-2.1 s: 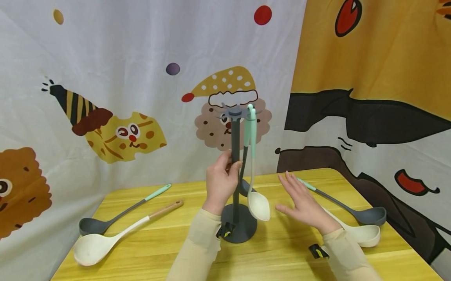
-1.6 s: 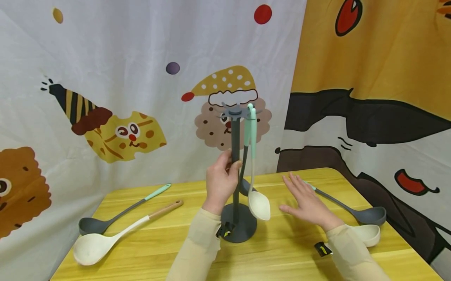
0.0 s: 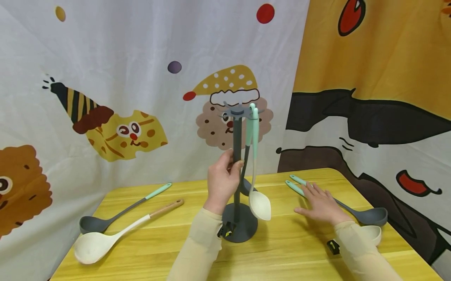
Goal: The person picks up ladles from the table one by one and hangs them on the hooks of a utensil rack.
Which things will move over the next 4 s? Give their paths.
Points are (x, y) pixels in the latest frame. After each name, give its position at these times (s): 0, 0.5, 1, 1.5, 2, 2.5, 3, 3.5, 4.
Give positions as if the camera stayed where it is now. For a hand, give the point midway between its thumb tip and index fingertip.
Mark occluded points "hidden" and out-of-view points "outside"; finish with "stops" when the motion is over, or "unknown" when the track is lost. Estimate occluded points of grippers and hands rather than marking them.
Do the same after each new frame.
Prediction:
right hand: (300, 198) (306, 196) (311, 197) (314, 203) (315, 207) stops

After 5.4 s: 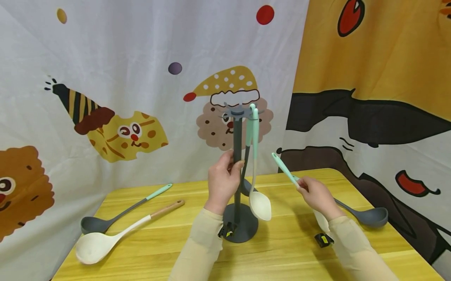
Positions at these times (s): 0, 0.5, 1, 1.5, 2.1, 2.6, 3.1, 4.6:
white ladle with mint handle: (309, 200) (298, 196) (292, 191) (287, 193) (278, 204) (269, 208) (262, 209) (257, 193)
right hand: (299, 188) (297, 182) (294, 177) (289, 182) (280, 195) (271, 200) (264, 199) (257, 178)

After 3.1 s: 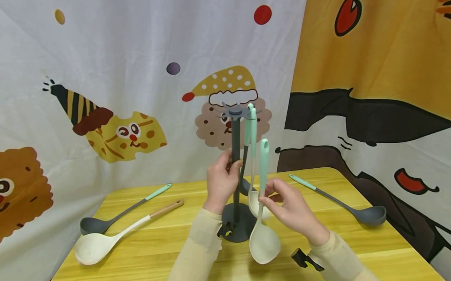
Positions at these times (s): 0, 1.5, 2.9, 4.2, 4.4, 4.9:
white ladle with mint handle: (261, 208) (255, 192) (251, 187) (252, 159) stops
right hand: (262, 198) (255, 177) (252, 176) (276, 190) (279, 193) (285, 193)

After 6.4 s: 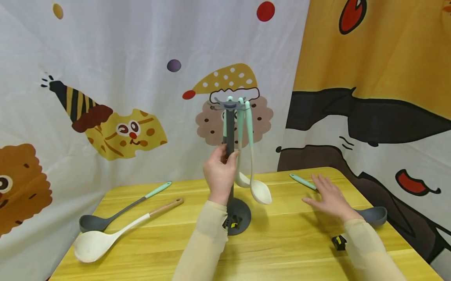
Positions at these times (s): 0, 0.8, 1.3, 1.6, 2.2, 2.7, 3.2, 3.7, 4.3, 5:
gray ladle with mint handle: (343, 205) (343, 205) (343, 205) (343, 205) (343, 204) (343, 204) (342, 205) (340, 205) (330, 198) (312, 189)
right hand: (310, 188) (315, 188) (319, 190) (324, 193) (327, 197) (328, 197) (330, 197) (328, 199) (319, 193) (310, 185)

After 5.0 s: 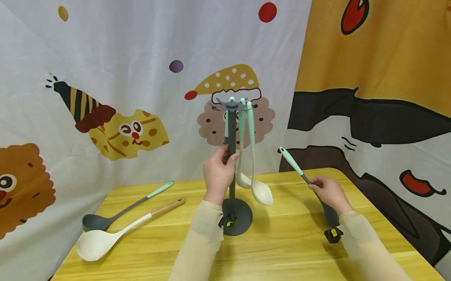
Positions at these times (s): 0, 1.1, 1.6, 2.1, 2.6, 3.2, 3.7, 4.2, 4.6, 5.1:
gray ladle with mint handle: (314, 190) (299, 185) (289, 179) (276, 175) (267, 172) (259, 172) (255, 174) (251, 173) (249, 173) (243, 167)
right hand: (312, 186) (301, 178) (291, 175) (277, 172) (268, 171) (258, 170) (254, 171) (250, 171) (249, 170) (259, 159)

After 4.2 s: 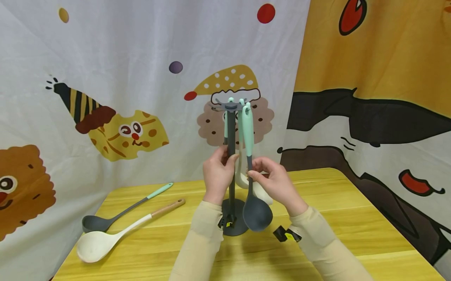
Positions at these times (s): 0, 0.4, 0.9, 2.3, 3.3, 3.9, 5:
gray ladle with mint handle: (250, 173) (248, 172) (242, 166) stops
right hand: (250, 171) (248, 170) (258, 159) (255, 111) (246, 101) (244, 102) (243, 104)

